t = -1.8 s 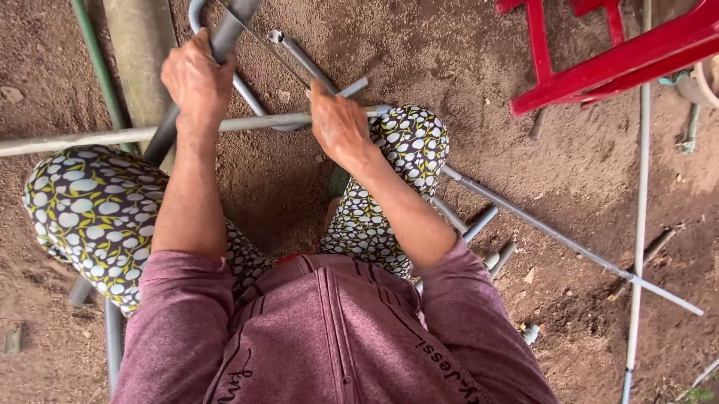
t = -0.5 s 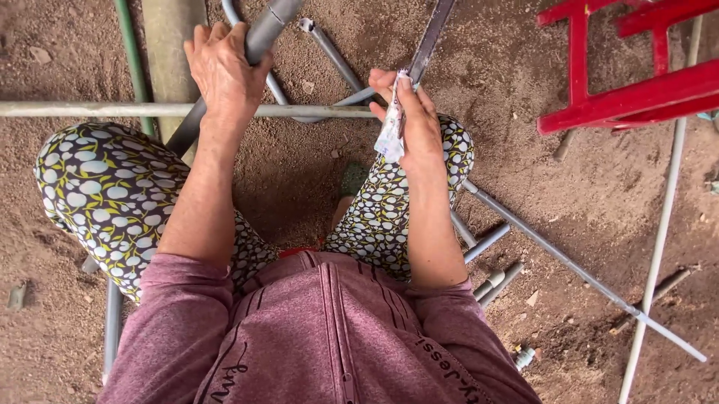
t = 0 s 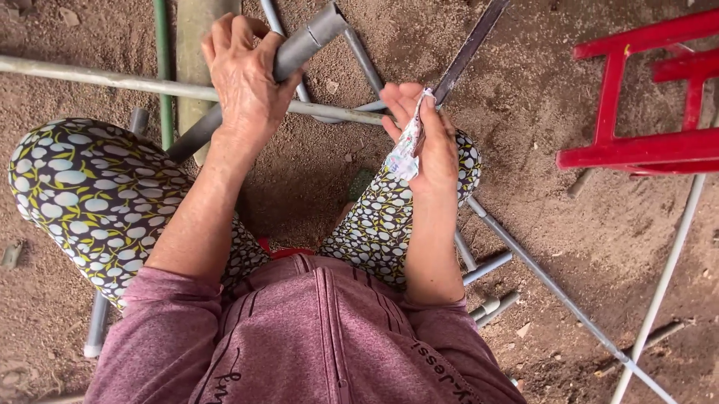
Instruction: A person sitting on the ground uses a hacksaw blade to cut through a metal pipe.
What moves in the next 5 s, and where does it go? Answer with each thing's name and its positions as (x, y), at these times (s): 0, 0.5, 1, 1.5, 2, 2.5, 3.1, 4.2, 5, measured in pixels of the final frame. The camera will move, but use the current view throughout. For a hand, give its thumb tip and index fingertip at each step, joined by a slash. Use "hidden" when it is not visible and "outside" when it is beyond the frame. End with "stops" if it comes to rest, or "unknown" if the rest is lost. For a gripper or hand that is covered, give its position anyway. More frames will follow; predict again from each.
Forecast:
hacksaw blade with wrapped handle: (463, 58) (458, 41) (390, 33) (321, 23) (322, 24) (319, 28) (317, 21) (316, 23) (320, 30)
left hand: (298, 66)/(280, 53) (294, 77)/(285, 55) (305, 68)/(292, 53) (312, 72)/(299, 58) (309, 73)/(299, 55) (300, 60)/(289, 42) (301, 58)/(291, 47) (308, 63)/(298, 52) (306, 61)/(297, 44)
right hand: (426, 101)/(409, 88) (416, 86)/(395, 77) (379, 97)/(377, 91) (354, 87)/(359, 91) (354, 87)/(359, 86) (352, 94)/(356, 92) (352, 82)/(355, 77) (354, 84)/(359, 75) (358, 90)/(361, 87)

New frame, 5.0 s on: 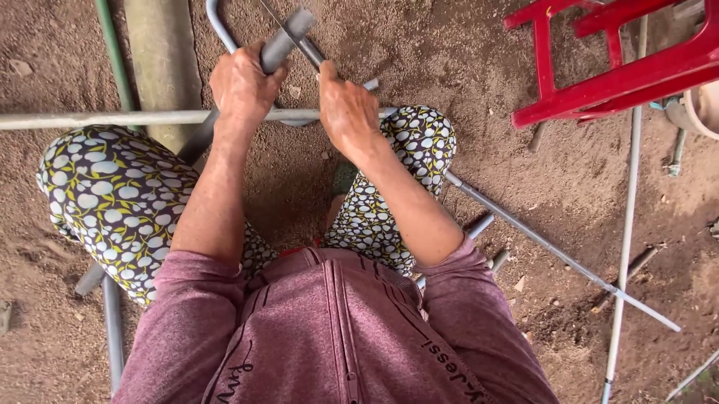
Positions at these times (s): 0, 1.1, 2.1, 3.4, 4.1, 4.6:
left hand: (277, 62)/(265, 48) (282, 64)/(270, 56) (278, 64)/(269, 54) (277, 55)/(263, 47) (266, 58)/(257, 52) (283, 67)/(274, 61)

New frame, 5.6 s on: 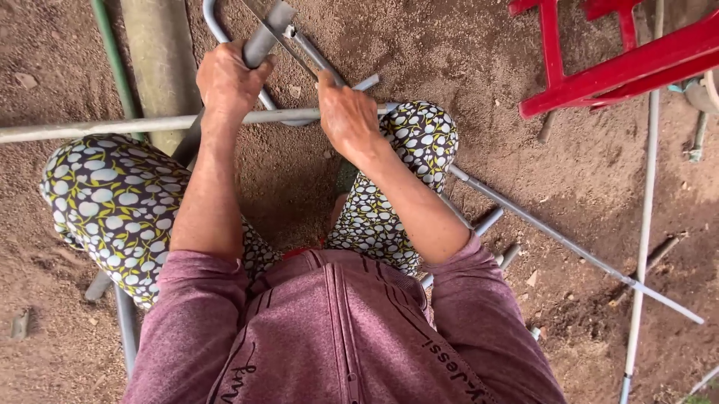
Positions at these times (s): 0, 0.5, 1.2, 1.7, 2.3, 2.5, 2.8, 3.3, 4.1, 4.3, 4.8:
hacksaw blade with wrapped handle: (280, 40) (281, 35) (265, 14) (273, 27) (277, 27) (275, 23) (276, 24) (270, 19) (274, 30) (282, 37) (390, 6)
left hand: (270, 66)/(260, 55) (274, 69)/(265, 61) (276, 74)/(270, 63) (266, 62)/(256, 54) (268, 62)/(256, 51) (256, 57)/(246, 46) (268, 60)/(256, 51) (259, 48)/(248, 49) (258, 57)/(248, 53) (253, 58)/(242, 50) (265, 52)/(241, 46)
right hand: (324, 81)/(329, 72) (326, 83)/(331, 80) (324, 77)/(322, 76) (332, 89)/(338, 79) (326, 80)/(332, 79) (326, 78)/(331, 75) (325, 77)/(328, 72) (321, 72)/(323, 66) (324, 82)/(327, 73) (333, 86)/(333, 89) (378, 46)/(360, 55)

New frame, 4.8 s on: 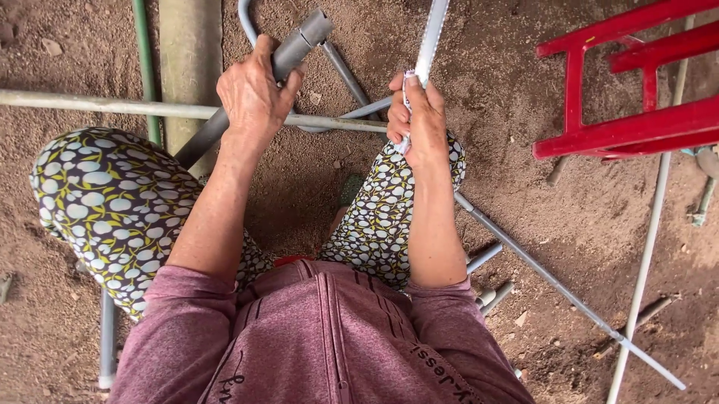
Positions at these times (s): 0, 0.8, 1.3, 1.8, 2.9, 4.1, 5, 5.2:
thick gray pipe: (209, 132) (213, 140) (217, 137) (211, 138) (214, 142) (213, 128) (211, 130) (224, 134)
hacksaw blade with wrapped handle: (430, 40) (394, 27) (312, 47) (311, 40) (309, 33) (288, 17) (295, 26) (300, 17)
left hand: (295, 64)/(272, 55) (297, 84)/(283, 73) (305, 79)/(289, 71) (303, 76)/(288, 69) (304, 85)/(296, 73) (287, 60)/(276, 50) (294, 62)/(281, 52) (310, 71)/(297, 62)
right hand: (412, 77)/(391, 83) (382, 65)/(366, 75) (346, 92)/(347, 75) (344, 90)/(347, 85) (345, 90)/(350, 89) (349, 89)/(348, 85) (353, 102)/(353, 93) (349, 85)/(348, 78)

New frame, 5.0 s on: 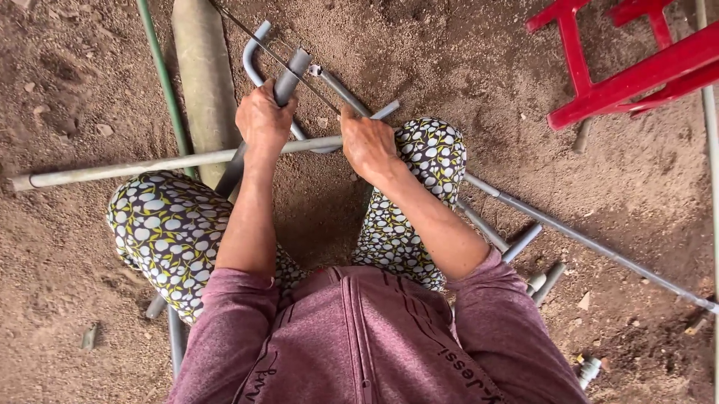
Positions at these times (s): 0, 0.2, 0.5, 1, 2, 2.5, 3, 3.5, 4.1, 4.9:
hacksaw blade with wrapped handle: (285, 66) (288, 58) (293, 69) (291, 73) (296, 71) (290, 72) (293, 84) (294, 76) (286, 70) (298, 77)
left hand: (292, 96)/(280, 91) (306, 101)/(295, 96) (291, 97)/(284, 92) (298, 100)/(281, 94) (302, 112)/(299, 103) (290, 107)/(285, 100) (285, 107)/(278, 98) (288, 102)/(276, 102) (279, 96)/(272, 100) (304, 117)/(298, 116)
right hand: (348, 118)/(348, 110) (341, 104)/(340, 98) (348, 115)/(351, 109) (342, 114)/(345, 101) (339, 110)/(341, 99) (339, 116)/(340, 101) (346, 128)/(346, 111) (336, 113)/(337, 101) (335, 112)/(334, 100) (340, 116)/(344, 104)

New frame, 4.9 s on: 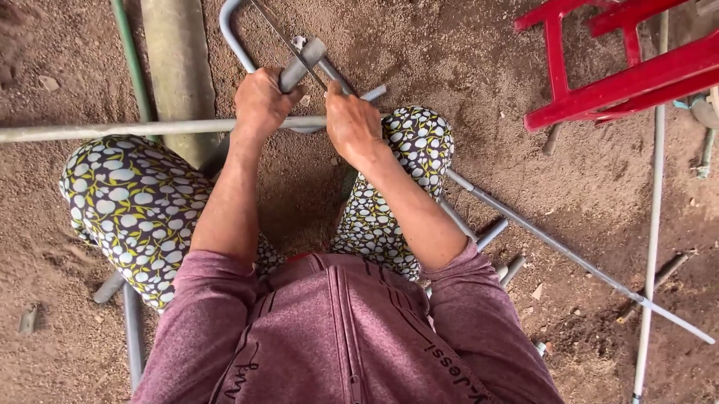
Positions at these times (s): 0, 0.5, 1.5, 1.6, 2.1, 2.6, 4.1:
thick gray pipe: (218, 156) (221, 147) (212, 153) (211, 151) (212, 146) (203, 154) (198, 143)
hacksaw blade with wrapped handle: (292, 48) (290, 47) (293, 50) (291, 48) (294, 46) (290, 47) (277, 44)
left hand: (295, 92)/(288, 91) (278, 71)/(269, 73) (281, 80)/(265, 69) (282, 81)/(268, 72) (277, 78)/(266, 69) (282, 83)/(266, 73) (257, 59)/(247, 62)
right hand: (335, 96)/(339, 83) (333, 93)/(336, 82) (335, 99)/(341, 96) (334, 99)/(341, 99) (335, 106)/(337, 99) (337, 109)/(336, 106) (331, 92)/(332, 89)

